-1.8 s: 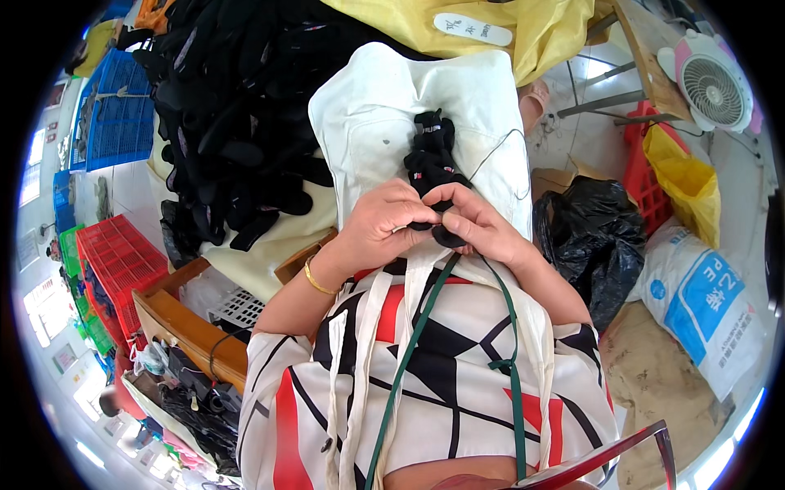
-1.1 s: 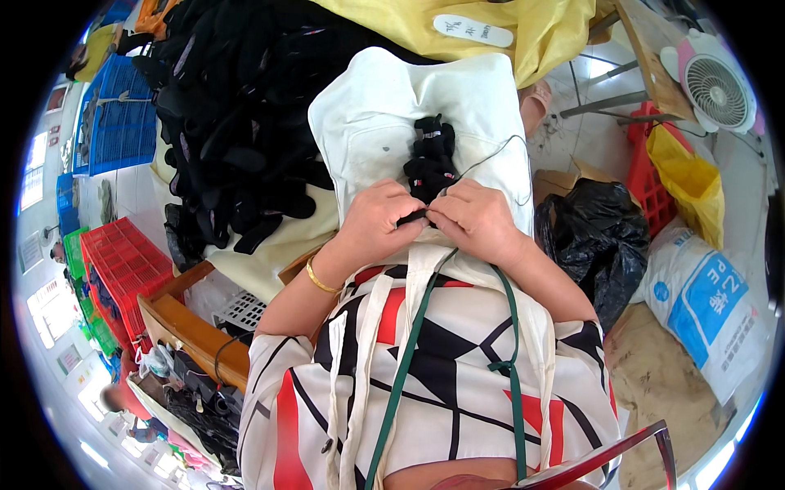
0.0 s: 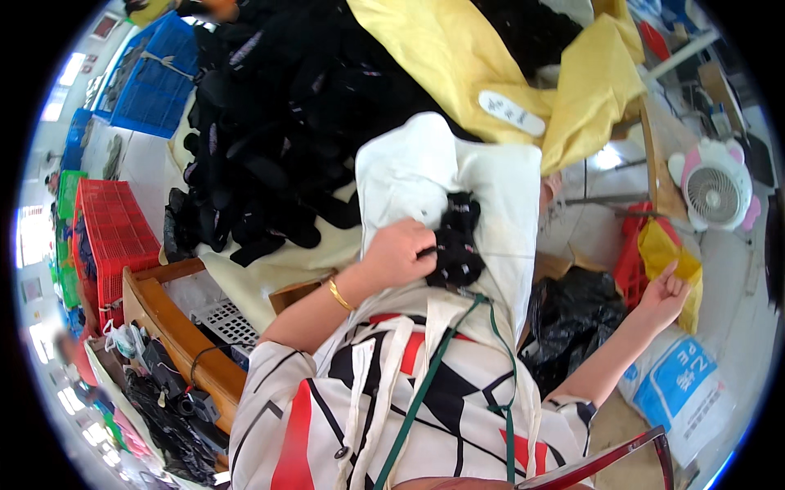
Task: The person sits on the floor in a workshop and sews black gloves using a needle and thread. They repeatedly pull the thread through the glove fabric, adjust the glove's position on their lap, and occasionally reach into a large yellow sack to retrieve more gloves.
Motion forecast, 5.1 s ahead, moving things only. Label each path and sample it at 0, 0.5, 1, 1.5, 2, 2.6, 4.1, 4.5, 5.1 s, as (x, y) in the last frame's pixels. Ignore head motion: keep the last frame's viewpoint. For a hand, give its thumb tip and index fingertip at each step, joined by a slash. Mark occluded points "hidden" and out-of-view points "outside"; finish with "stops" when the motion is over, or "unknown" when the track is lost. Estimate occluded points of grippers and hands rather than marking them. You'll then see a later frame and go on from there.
black cloth shoe: hidden hidden hidden (392, 101) (395, 236) (419, 238) (426, 235) (423, 237) (402, 252)
small black bow with metal band: (429, 251) (459, 233) (500, 213) (497, 209) (494, 225) hidden hidden hidden hidden
sewing needle with black thread: (673, 269) (598, 238) (494, 206) (492, 200) (497, 209) (450, 242) (438, 245) (438, 243) hidden
left hand: (431, 256)/(425, 250) (454, 241)/(455, 238) (392, 103)/(386, 96) (383, 112)/(370, 112) (390, 243)/(391, 238) (417, 235)/(420, 241) (428, 237)/(425, 244) (432, 241)/(431, 246) (440, 242)/(438, 250)
right hand: (688, 279)/(677, 297) (470, 243)/(471, 231) (497, 211)/(496, 208) (495, 205)/(494, 200) (496, 217)/(492, 215) (443, 263)/(443, 252) (445, 254)/(444, 253) (443, 249)/(443, 247) (442, 227)/(448, 226)

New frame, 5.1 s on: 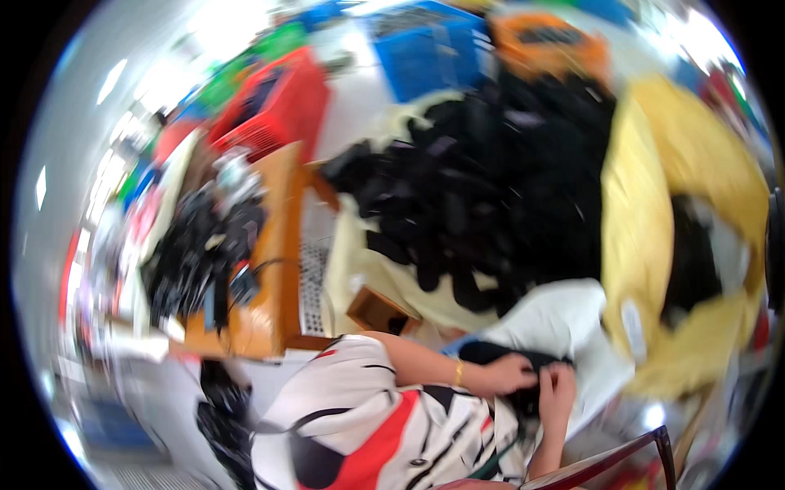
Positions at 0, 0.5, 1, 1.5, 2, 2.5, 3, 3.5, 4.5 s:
black cloth shoe: (509, 365) (513, 355) (555, 337) (552, 373) stops
sewing needle with black thread: hidden hidden hidden hidden outside outside outside (540, 401) (542, 397)
left hand: (536, 380)/(527, 384) (541, 389)/(536, 380) (550, 383)/(559, 365) (535, 403)/(547, 393) (542, 401)/(550, 386) (538, 391)/(535, 379) (546, 392)/(545, 390) (547, 385)/(543, 389) unknown
right hand: (545, 372)/(549, 375) (571, 369)/(566, 373) (638, 416)/(631, 416) outside outside outside outside (540, 412)/(544, 406) (540, 410)/(542, 404)

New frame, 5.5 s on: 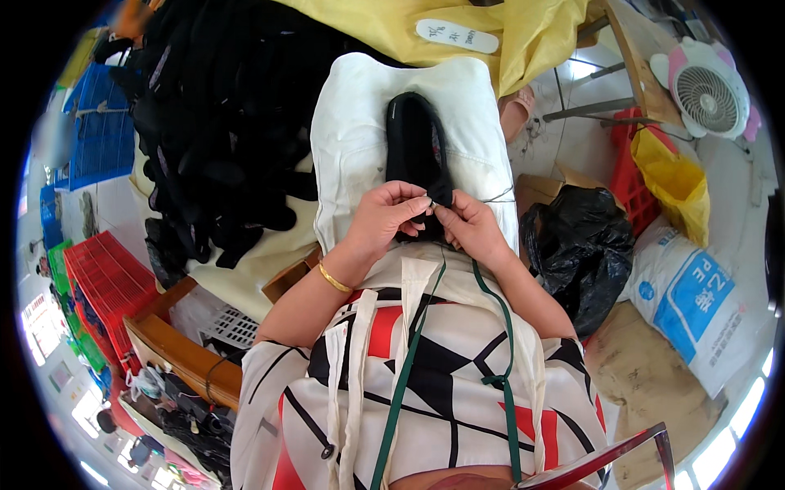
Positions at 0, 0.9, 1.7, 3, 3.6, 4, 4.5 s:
black cloth shoe: (417, 159) (417, 159) (406, 171) (415, 176) (406, 177) stops
small black bow with metal band: (434, 201) (434, 193) (394, 208) (405, 235) hidden hidden hidden
sewing needle with black thread: (430, 203) (421, 188) (408, 193) (645, 193) (401, 206) (409, 224) (409, 224)
left hand: (422, 198)/(424, 194) (430, 207)/(428, 206) (405, 213)/(403, 209) (402, 237)/(403, 230) (396, 241)/(399, 234) (389, 246)/(399, 233) (388, 246)/(399, 232)
right hand: (438, 211)/(435, 213) (431, 196)/(431, 186) (426, 192)/(425, 194) (663, 202)/(660, 200) (416, 217)/(413, 213) (425, 230)/(421, 224) (426, 231)/(419, 222)

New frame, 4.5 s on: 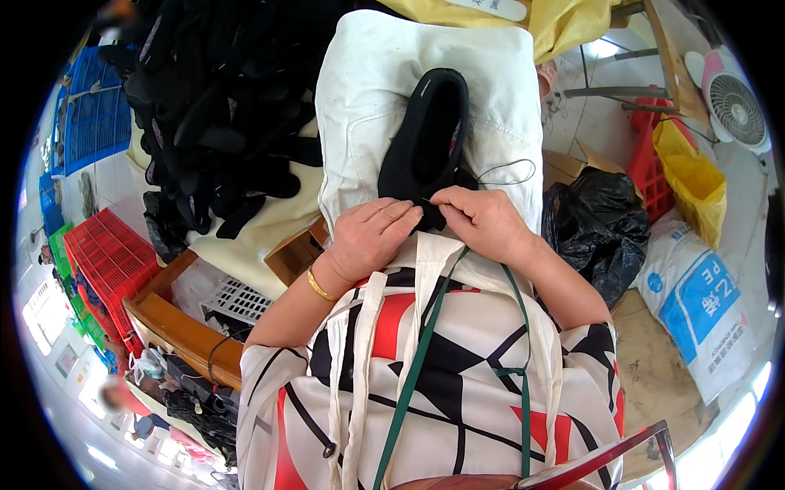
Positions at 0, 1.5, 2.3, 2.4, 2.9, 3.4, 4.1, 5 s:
sewing needle with black thread: (427, 201) (415, 158) (431, 178) (433, 181) (432, 204) (429, 205) (408, 186) hidden
left hand: (403, 225)/(416, 210) (412, 217)/(421, 207) (421, 209)/(420, 199) (420, 207)/(418, 195) (415, 210)/(410, 198) (413, 211)/(412, 201) (413, 213)/(418, 203) (410, 208)/(412, 199)
right hand: (446, 209)/(438, 199) (420, 163)/(421, 169) (494, 151)/(487, 145) (455, 185)/(448, 178) (450, 211)/(443, 204) (448, 214)/(441, 206) (426, 192)/(426, 188) (665, 85)/(658, 107)

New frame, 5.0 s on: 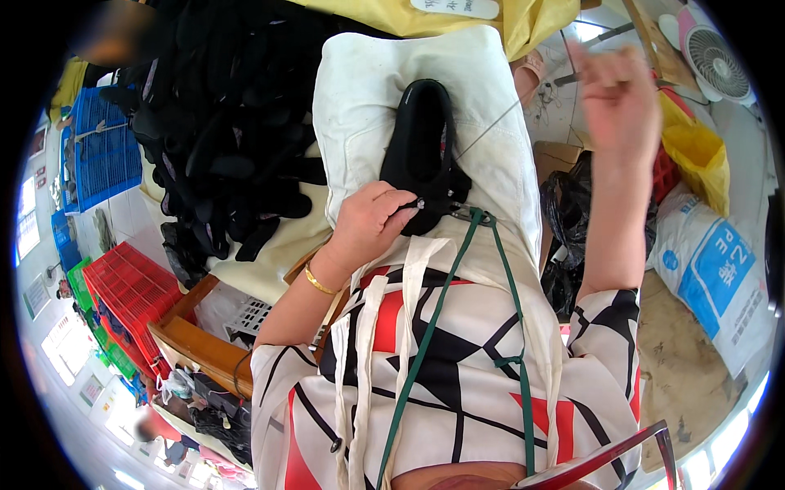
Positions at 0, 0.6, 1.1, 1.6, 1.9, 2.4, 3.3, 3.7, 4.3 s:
black cloth shoe: (420, 154) (423, 152) (428, 141) (428, 134) (421, 146) (385, 142) (385, 163) stops
small black bow with metal band: (418, 203) hidden hidden hidden hidden hidden (356, 146) (364, 150) (362, 150)
left hand: (411, 210)/(411, 201) (420, 209)/(417, 199) (433, 179)/(430, 166) (433, 177)/(424, 164) (421, 191)/(393, 171) (361, 177)/(350, 159) (362, 151)/(345, 146) (365, 160)/(350, 151) (364, 152)/(352, 153)
right hand: (632, 51)/(628, 75) (447, 196)/(440, 186) (439, 145)/(451, 146) (430, 114)/(451, 122) (439, 112)/(455, 123) (464, 113)/(468, 115) (387, 127)/(376, 103) (382, 152)/(370, 137) (393, 159)/(406, 149)

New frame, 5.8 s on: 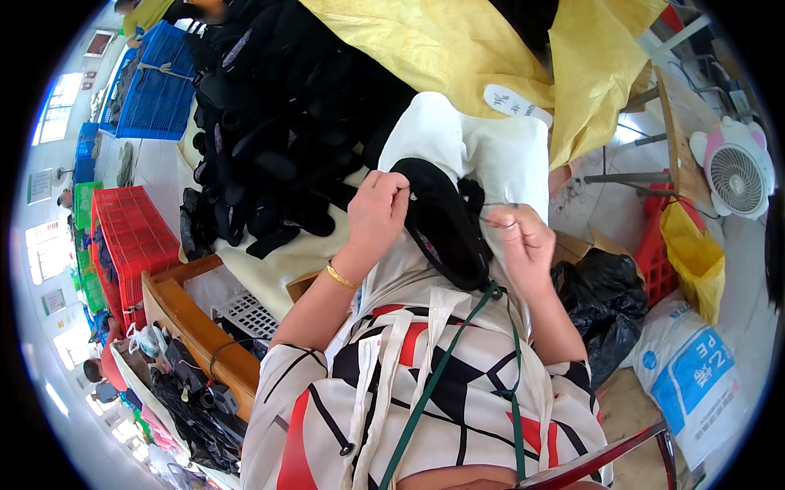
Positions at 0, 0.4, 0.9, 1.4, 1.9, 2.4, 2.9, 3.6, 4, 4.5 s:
black cloth shoe: (439, 224) (445, 226) (432, 225) stops
sewing needle with black thread: (487, 220) (557, 225) (428, 196) (423, 203) stops
left hand: (407, 190)/(403, 188) (441, 200)/(404, 194) (406, 191)/(398, 198) stops
right hand: (503, 217)/(497, 220) (560, 231)/(564, 220) (441, 208)/(441, 207) (435, 211)/(436, 210) (427, 211)/(430, 207) (434, 212)/(435, 206) (429, 214)/(431, 207) (429, 206)/(435, 202) stops

